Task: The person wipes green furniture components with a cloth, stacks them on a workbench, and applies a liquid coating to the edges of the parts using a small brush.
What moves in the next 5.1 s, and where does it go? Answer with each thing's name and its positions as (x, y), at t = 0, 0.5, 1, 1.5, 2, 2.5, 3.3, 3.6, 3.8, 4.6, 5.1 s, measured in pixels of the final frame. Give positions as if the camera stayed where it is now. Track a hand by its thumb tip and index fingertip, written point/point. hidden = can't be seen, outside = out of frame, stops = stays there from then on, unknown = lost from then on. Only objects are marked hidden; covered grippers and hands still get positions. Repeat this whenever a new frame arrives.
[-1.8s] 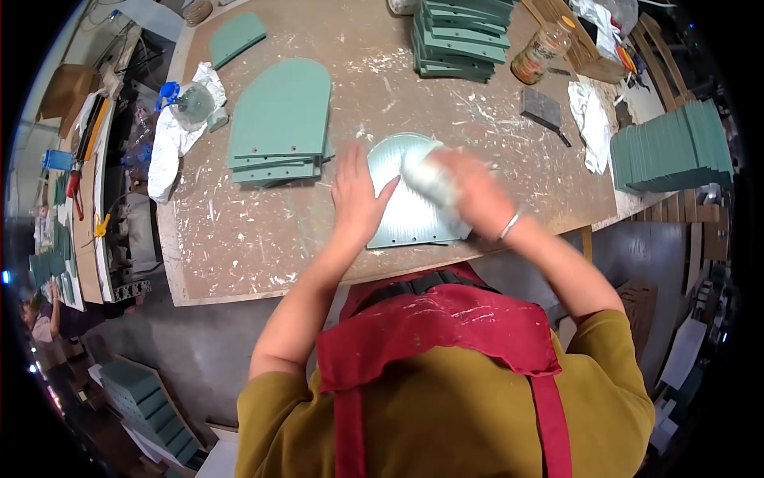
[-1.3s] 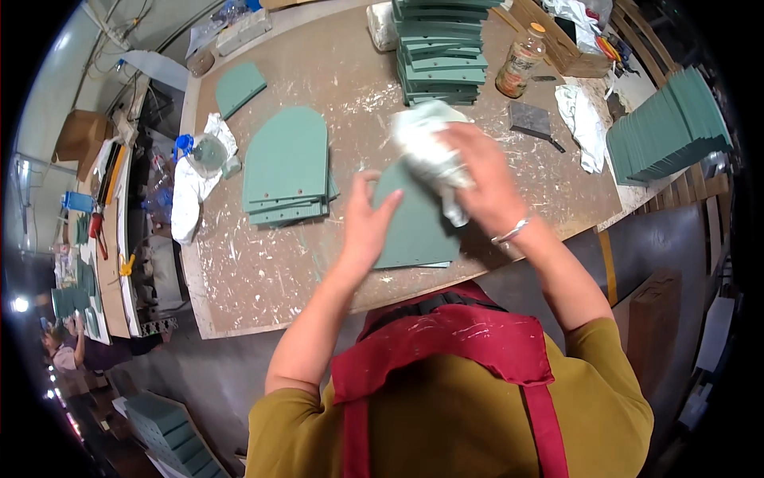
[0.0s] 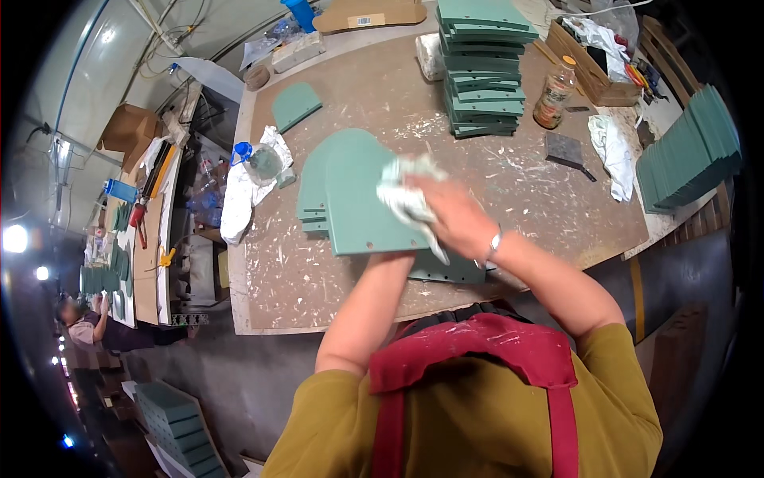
green-stained white cloth: (408, 195) (505, 239) (408, 236) (481, 199) (446, 245) (456, 254) (486, 241) (486, 241) (486, 241) (484, 240) (467, 241)
arched green panel: (372, 197) (323, 157) (334, 176) stops
arched green panel: (449, 265) (449, 265) (435, 233) (438, 235) (443, 232) (455, 223) (448, 233) stops
left hand: (385, 170)/(408, 156) (285, 134)/(290, 137) (498, 284)/(505, 253) (501, 274)/(500, 247) (418, 230)/(400, 222) (436, 219)/(419, 224) (439, 281)/(443, 269) (438, 278)/(440, 270) (438, 281)/(440, 273) (435, 277)/(440, 269) (427, 242)/(417, 216)
right hand: (419, 214)/(406, 184) (507, 238)/(507, 226) (436, 248)/(409, 233) (483, 211)/(478, 192) (459, 271)/(427, 257) (452, 275)/(441, 264) (494, 249)/(491, 232) (493, 249)/(491, 231) (493, 248)/(492, 232) (494, 248)/(491, 232) (468, 246)/(458, 225)

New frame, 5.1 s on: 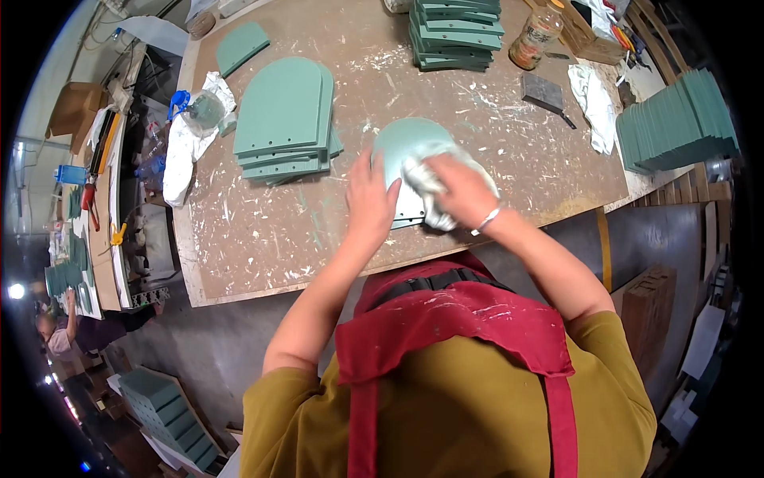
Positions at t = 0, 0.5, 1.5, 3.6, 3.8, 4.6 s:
green-stained white cloth: (438, 182) (449, 174) (473, 194) (508, 180) (514, 201) (383, 178)
arched green panel: (413, 171) (405, 170) (417, 172) (246, 166) (251, 90) (279, 99)
left hand: (391, 184)/(379, 154) (409, 205)/(410, 181) (391, 189)/(365, 176) (277, 122)/(321, 118) (224, 74)/(244, 80) (481, 215)/(481, 180)
right hand: (439, 188)/(427, 163) (450, 183)/(440, 162) (473, 188)/(473, 174) (520, 153)/(512, 147) (527, 185)/(520, 178) (399, 204)/(373, 198)

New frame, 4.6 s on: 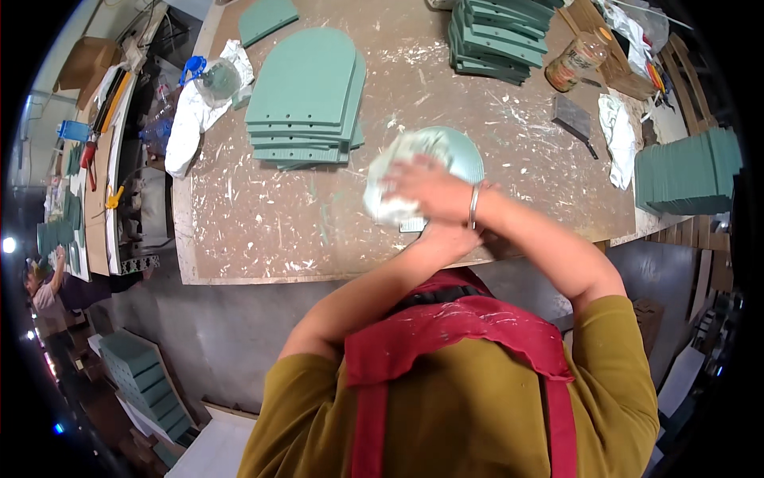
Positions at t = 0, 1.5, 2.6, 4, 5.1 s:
green-stained white cloth: (400, 177) (501, 164) (585, 132) (521, 139) (521, 139)
arched green panel: (442, 174) (439, 182) (340, 108) (298, 61) (370, 102)
stack of arched green panels: (306, 105) (306, 105) (306, 105) (299, 92) (358, 118)
left hand: (493, 230)/(498, 194) (409, 182)/(412, 171) (386, 89)/(433, 83) (251, 47)/(254, 49) (300, 115)/(336, 127)
right hand: (412, 206)/(386, 197) (498, 179)/(494, 157) (564, 141)/(576, 111) (463, 107)/(463, 83) (407, 86)/(391, 111)

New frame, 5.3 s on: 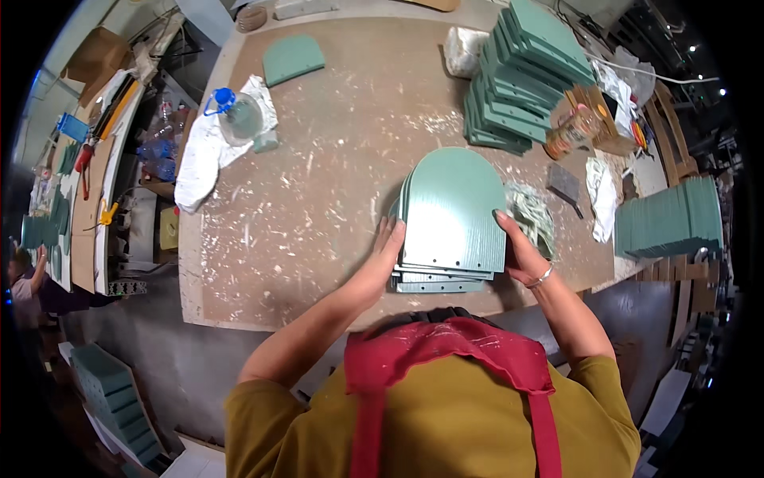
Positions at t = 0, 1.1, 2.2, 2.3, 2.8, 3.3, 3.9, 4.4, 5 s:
arched green panel: (454, 213) (467, 208) (459, 199) (464, 199) (467, 203) (471, 198) (438, 215) (463, 213) (463, 213)
stack of arched green panels: (449, 225) (460, 228) (456, 221) (459, 221) (462, 224) (459, 222) (433, 229) (447, 228) (447, 228)
left hand: (395, 223)/(401, 225) (389, 240)/(401, 228) (427, 296)/(410, 270) (427, 299)/(406, 270) (462, 280)/(424, 245) (387, 269)/(360, 244) (377, 247)/(382, 238) (325, 240)/(318, 217) (550, 265)/(549, 237)
right hand: (498, 212)/(471, 218) (514, 205)/(481, 212) (504, 224)/(487, 217) (510, 217)/(490, 215) (514, 219)/(499, 196) (538, 209)/(509, 215) (473, 237)/(450, 234) (594, 176)/(594, 165) (576, 120)/(580, 103)

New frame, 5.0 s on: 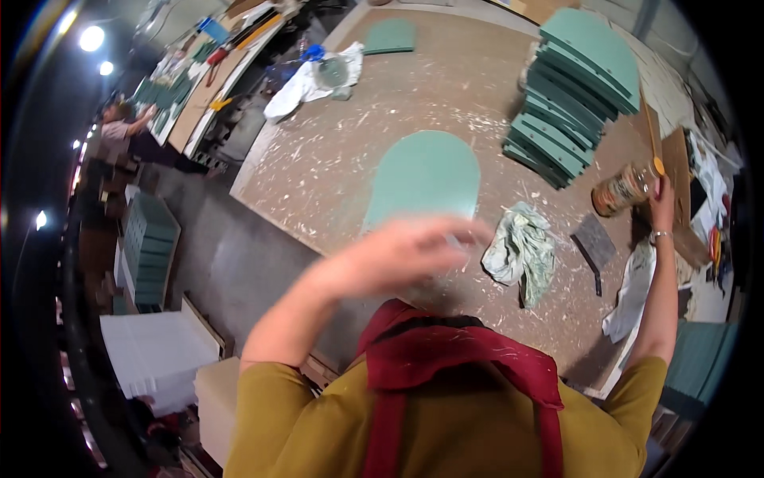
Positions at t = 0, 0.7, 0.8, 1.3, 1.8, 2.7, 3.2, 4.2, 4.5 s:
arched green panel: (426, 185) (426, 185) (426, 185) (429, 192) (428, 190) (379, 106) (387, 108) (379, 107) (379, 107)
stack of arched green panels: (424, 195) (424, 195) (424, 195) (431, 212) (434, 213) (424, 228) (424, 228) (430, 221) (429, 220)
stack of arched green panels: hidden hidden hidden (423, 197) (421, 196) (374, 116) stops
small pink jar: (652, 188) (497, 302) stops
round pink lid: (658, 186) (515, 305) (515, 305) (507, 304) stops
left hand: (450, 261)/(474, 237) (350, 216)/(357, 211) (352, 219)/(359, 213) (367, 226)/(378, 212) (379, 215)/(393, 198) (340, 121)/(356, 119) (367, 158)/(347, 128) (383, 263)/(376, 224) (383, 254)/(378, 222)
right hand: (651, 189)/(661, 171) (511, 323)/(533, 291) (509, 326)/(530, 292) (488, 222)/(489, 226) (479, 220)/(480, 225) (407, 108)/(412, 120) (406, 111)/(423, 122) (472, 209)/(472, 219) (461, 213)/(467, 210)

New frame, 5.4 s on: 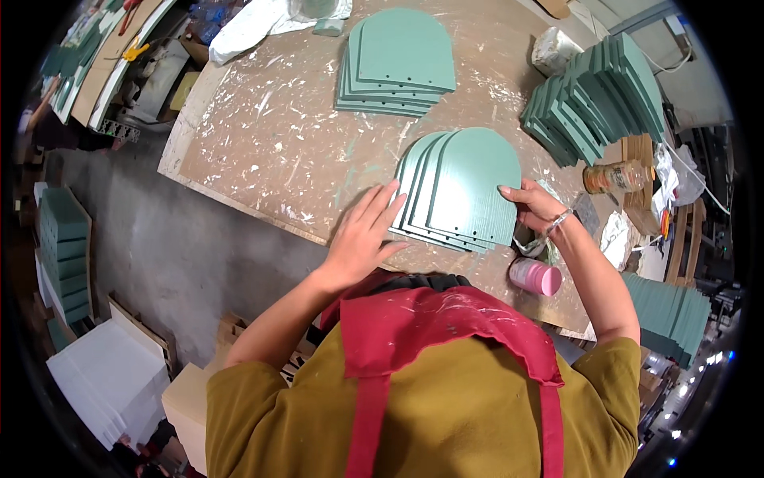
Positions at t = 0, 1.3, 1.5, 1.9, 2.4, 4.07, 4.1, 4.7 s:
small pink jar: (532, 276) (532, 276) (532, 276) (535, 279) (540, 283) (533, 279) (536, 279) (501, 281)
round pink lid: (549, 281) (549, 281) (549, 281) (542, 281) (545, 286) (538, 175) stops
small flat dark applicator: hidden (601, 194) (600, 194) (599, 194) (598, 201) (505, 361) (502, 363) (524, 324)
left hand: (401, 245)/(401, 196) (497, 259)/(511, 249) (520, 278)/(532, 262) (536, 292)/(549, 280) (543, 298)/(563, 279) (526, 285)/(555, 254) (527, 299)/(557, 267) (498, 298)/(522, 271)
right hand: (501, 189)/(491, 182) (606, 196)/(604, 193) (601, 189)/(599, 183) (602, 191)/(603, 188) (612, 198)/(611, 198) (506, 363)/(510, 360) (498, 367)/(502, 365) (523, 338)/(523, 324)

